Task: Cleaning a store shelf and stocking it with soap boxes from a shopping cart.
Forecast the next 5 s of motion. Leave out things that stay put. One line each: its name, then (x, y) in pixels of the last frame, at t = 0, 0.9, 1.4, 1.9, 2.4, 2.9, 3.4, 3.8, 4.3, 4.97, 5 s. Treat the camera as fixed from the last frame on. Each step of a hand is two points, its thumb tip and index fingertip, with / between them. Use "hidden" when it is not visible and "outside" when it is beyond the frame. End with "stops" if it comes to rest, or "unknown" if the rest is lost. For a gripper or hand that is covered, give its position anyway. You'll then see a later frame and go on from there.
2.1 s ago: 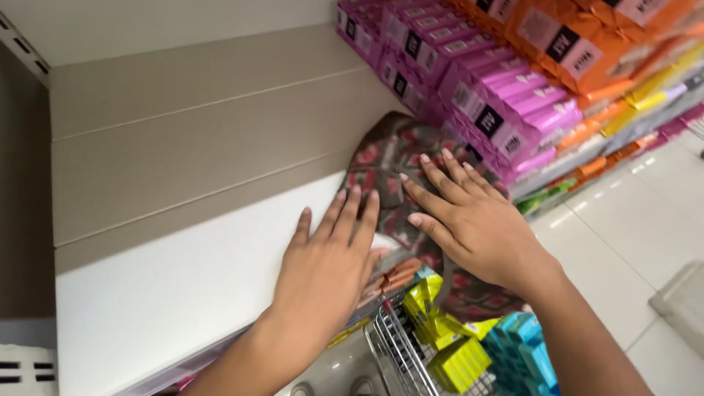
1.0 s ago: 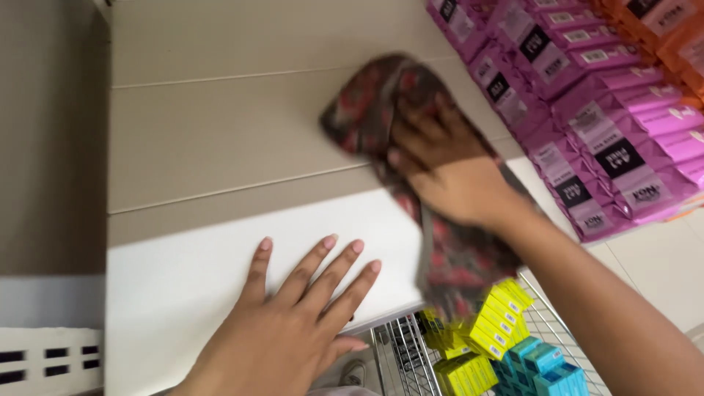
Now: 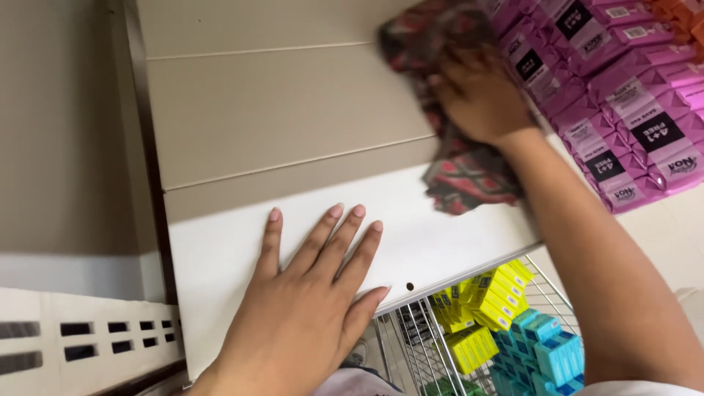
dark cloth with red pattern: (456, 99) (383, 43) (424, 44) (345, 121) (294, 48) (356, 36) (205, 42) (339, 111) (314, 191) (368, 242) (379, 239)
left hand: (381, 300)/(370, 229) (318, 280)/(306, 218) (306, 272)/(291, 210) (309, 265)/(254, 200) (293, 256)/(249, 207) (294, 264)/(221, 210) (288, 259)/(219, 211) (284, 278)/(205, 235) (262, 303)/(214, 284) (231, 348)/(227, 335) (230, 350)/(227, 336)
right hand: (441, 94)/(434, 79) (355, 25)/(359, 2) (415, 26)/(411, 11) (324, 120)/(309, 90) (273, 32)/(267, 13) (335, 18)/outside (177, 33)/(166, 12) (318, 114)/(303, 89) (308, 216)/(276, 183) (356, 259)/(338, 223) (369, 249)/(353, 214)

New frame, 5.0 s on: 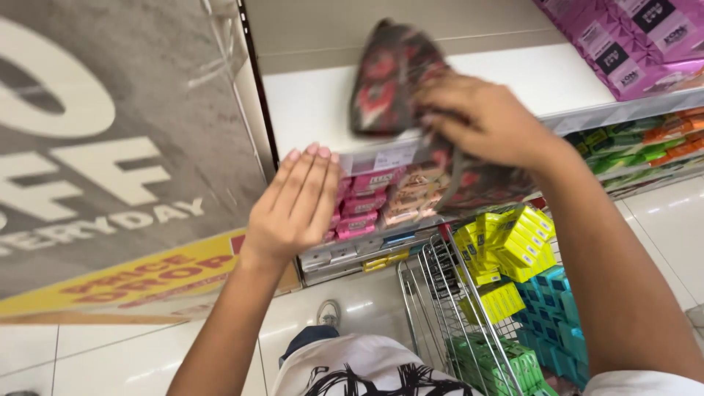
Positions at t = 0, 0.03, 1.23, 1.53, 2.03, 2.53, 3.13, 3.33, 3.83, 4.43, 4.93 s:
dark cloth with red pattern: (435, 121) (441, 124) (509, 190) (516, 195) (607, 185) (672, 186) (634, 209) (684, 229) (664, 238) (422, 257) (416, 247)
left hand: (328, 172)/(331, 156) (327, 174)/(331, 157) (356, 208)/(373, 178) (386, 220)/(411, 185) (480, 212)/(522, 174) (575, 214)/(624, 169) (571, 211)/(620, 181) (583, 206)/(626, 174) (492, 230)/(526, 195) (339, 260)/(363, 223) (329, 267)/(347, 228)
right hand: (424, 131)/(412, 109) (434, 128)/(422, 106) (498, 192)/(507, 180) (499, 193)/(502, 189) (600, 179)/(600, 174) (660, 179)/(654, 174) (630, 225)/(657, 206) (633, 246)/(649, 233) (599, 254)/(619, 240) (437, 284)/(433, 259) (396, 274)/(410, 251)

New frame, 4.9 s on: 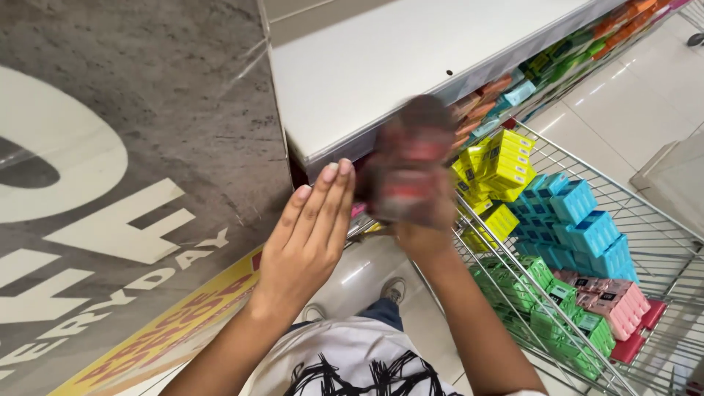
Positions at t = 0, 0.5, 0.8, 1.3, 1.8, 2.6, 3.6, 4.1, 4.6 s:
dark cloth with red pattern: (409, 171) (397, 188) (389, 208) (518, 302) (670, 351) outside (625, 311) (638, 306) (599, 272)
left hand: (337, 212)/(343, 167) (314, 214)/(322, 172) (331, 231)/(341, 191) (486, 299)/(488, 260) (593, 351)/(597, 312) (582, 354)/(585, 340) (539, 298)/(545, 284) (571, 303)/(563, 290) (502, 214)/(514, 179)
right hand: (399, 203)/(405, 176) (397, 207)/(398, 192) (413, 224)/(406, 210) (531, 318)/(520, 291) (624, 353)/(614, 340) outside/(668, 387) (583, 331)/(583, 317) (595, 314)/(595, 311) (508, 226)/(529, 198)

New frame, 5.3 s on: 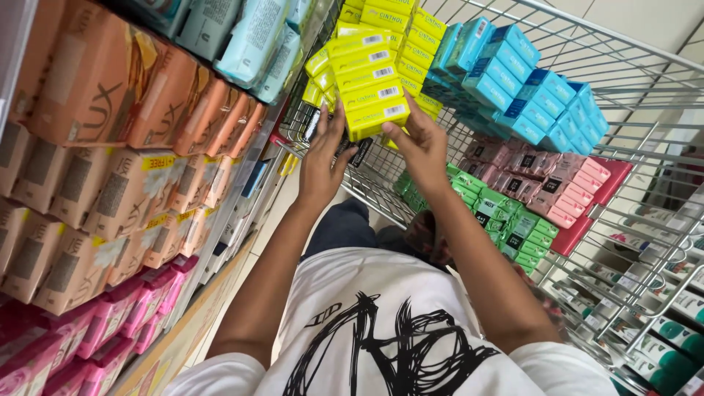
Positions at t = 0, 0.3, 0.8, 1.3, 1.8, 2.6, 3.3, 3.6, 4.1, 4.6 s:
dark cloth with red pattern: (445, 244) (445, 244) (445, 244) (445, 244) (445, 244) (445, 244) (537, 283) (521, 284) (485, 314) (454, 295)
yellow soap multipack: (370, 88) (381, 91) (393, 68) (387, 118) stops
blue Cinthol soap multipack: (500, 68) (500, 68) (500, 68) (500, 68) (469, 102) (477, 182) (419, 243) (427, 283) (421, 309) (396, 320)
left hand: (353, 151)/(342, 105) (365, 142)/(346, 95) (369, 121)/(363, 83) (434, 130)/(457, 84) (441, 117)/(487, 67) (462, 193)/(452, 137) (385, 240)/(418, 215) (391, 278)/(434, 255) (375, 312)/(422, 279) (334, 322)/(397, 276)
right hand: (384, 128)/(398, 90) (399, 125)/(407, 95) (394, 125)/(404, 105) (463, 133)/(482, 107) (464, 143)/(503, 76) (502, 205)/(500, 148) (463, 257)/(458, 228) (538, 282)/(523, 263) (511, 283)/(478, 255) (484, 282)/(444, 244)

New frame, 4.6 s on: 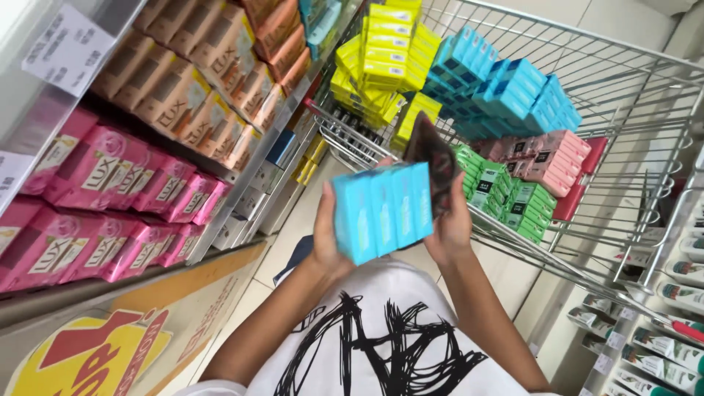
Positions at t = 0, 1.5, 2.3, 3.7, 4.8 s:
dark cloth with red pattern: (435, 165) (347, 159) (395, 133) (393, 198) (374, 161)
blue Cinthol soap multipack: (382, 211) (293, 185) (307, 174) (294, 174) (305, 163)
left hand: (326, 180)/(386, 163) (289, 149)/(333, 141) (368, 183)/(340, 135) (283, 134)/(326, 97) (302, 130)/(342, 125)
right hand: (464, 173)/(431, 148) (364, 202)/(348, 163) (416, 177)/(406, 118) (425, 170)/(391, 143) (360, 195)/(349, 175)

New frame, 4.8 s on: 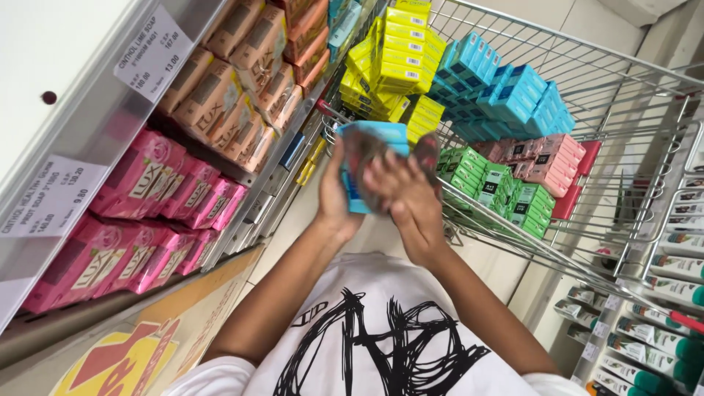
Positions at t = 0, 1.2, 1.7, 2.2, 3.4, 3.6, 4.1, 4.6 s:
dark cloth with red pattern: (391, 171) (446, 221) (425, 224) stops
blue Cinthol soap multipack: (368, 165) (406, 186) (419, 163) (413, 143) (302, 197) (301, 163) (314, 91) (204, 146)
left hand: (333, 139)/(371, 135) (386, 158)/(403, 166) (381, 138)/(412, 144) (407, 191)/(353, 130) (238, 242)/(218, 171) (249, 214)/(221, 141) (285, 164)/(184, 81) (191, 263)/(125, 98)
right hand: (404, 198)/(383, 180) (440, 144)/(446, 143) (476, 154)/(441, 134) (462, 143)/(412, 117) (324, 156)/(319, 128) (310, 126)/(301, 86) (315, 139)/(333, 68) (241, 134)/outside

